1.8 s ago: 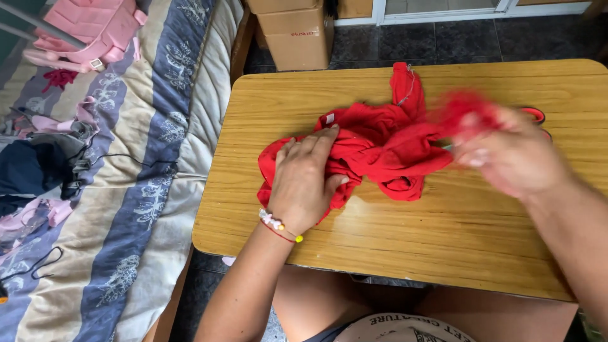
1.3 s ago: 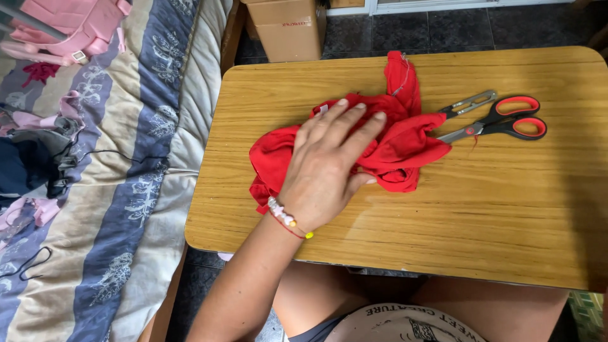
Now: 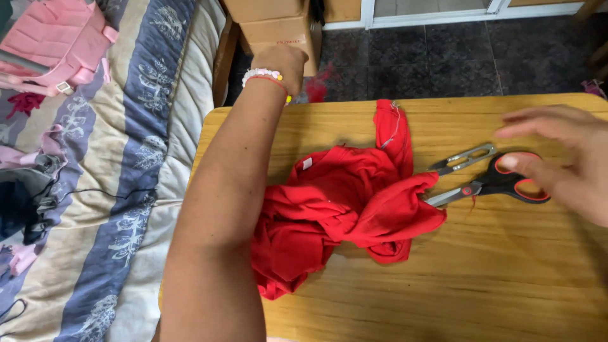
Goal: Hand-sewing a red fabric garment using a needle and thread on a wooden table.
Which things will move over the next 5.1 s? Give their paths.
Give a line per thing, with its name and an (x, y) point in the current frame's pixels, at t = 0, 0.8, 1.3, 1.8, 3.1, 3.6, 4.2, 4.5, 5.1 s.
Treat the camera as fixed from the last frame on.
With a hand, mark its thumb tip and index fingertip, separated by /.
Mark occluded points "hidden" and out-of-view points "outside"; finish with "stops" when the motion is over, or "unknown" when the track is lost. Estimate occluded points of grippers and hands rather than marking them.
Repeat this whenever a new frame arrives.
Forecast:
red fabric garment: (337, 209) (324, 216) (392, 220) (336, 213) (328, 186) (361, 228) (365, 222) (370, 232) (368, 230)
black and red scissors: (494, 183) (475, 188) (486, 189) (498, 191) stops
left hand: (282, 85)/(298, 74) (284, 186)/(283, 201) (336, 225)/(338, 184) (270, 235)/(259, 201) (229, 295)/(239, 254) (255, 299)/(267, 280) outside outside outside
right hand: (503, 159)/(499, 132) (456, 200)/(448, 189) (502, 212)/(482, 195) (559, 266)/(544, 210) (391, 250)/(358, 229) (456, 219)/(406, 186) (528, 299)/(520, 291) (551, 334)/(497, 314) (450, 334)/(445, 326)

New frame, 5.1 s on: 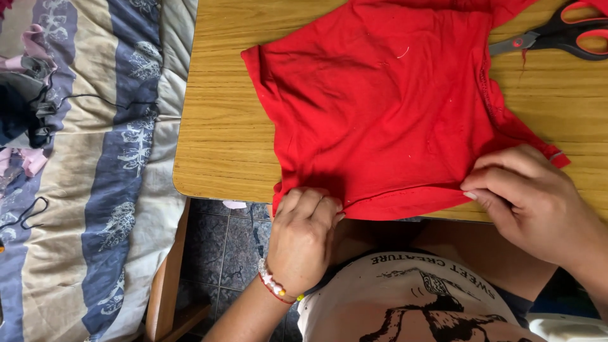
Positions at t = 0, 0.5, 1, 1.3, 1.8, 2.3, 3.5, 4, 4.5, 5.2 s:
red fabric garment: (389, 109) (388, 123) (390, 120) (394, 106) (384, 87) (389, 92) (382, 92) (400, 102) (402, 106) (376, 110)
left hand: (341, 211)/(338, 204) (332, 235)/(327, 241) (309, 217)/(316, 215) (293, 148)/(292, 145) (367, 145)/(379, 131) (362, 168)/(375, 120) (364, 169)/(373, 119) (361, 167)/(372, 120) (368, 153)/(371, 97) (366, 230)/(378, 145)
right hand: (471, 193)/(467, 187) (516, 221)/(501, 228) (531, 186)/(523, 178) (498, 107)/(503, 106) (379, 152)/(378, 147) (386, 162)/(386, 157) (403, 129)/(400, 135) unknown

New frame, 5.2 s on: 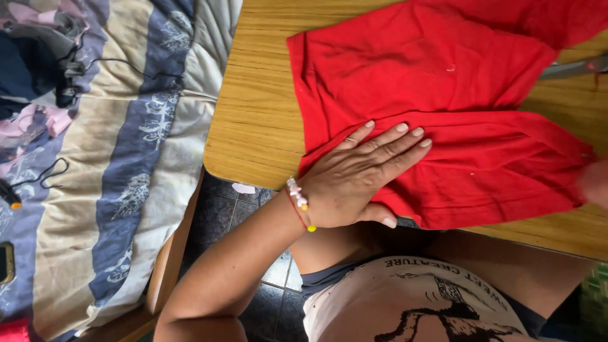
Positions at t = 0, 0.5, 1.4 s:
red fabric garment: (432, 109) (453, 110) (438, 106)
left hand: (400, 232)/(429, 147) (429, 215)/(458, 170) (443, 242)/(498, 180)
right hand: (585, 183)/(570, 196) (562, 244)/(556, 233) (494, 226)/(475, 219)

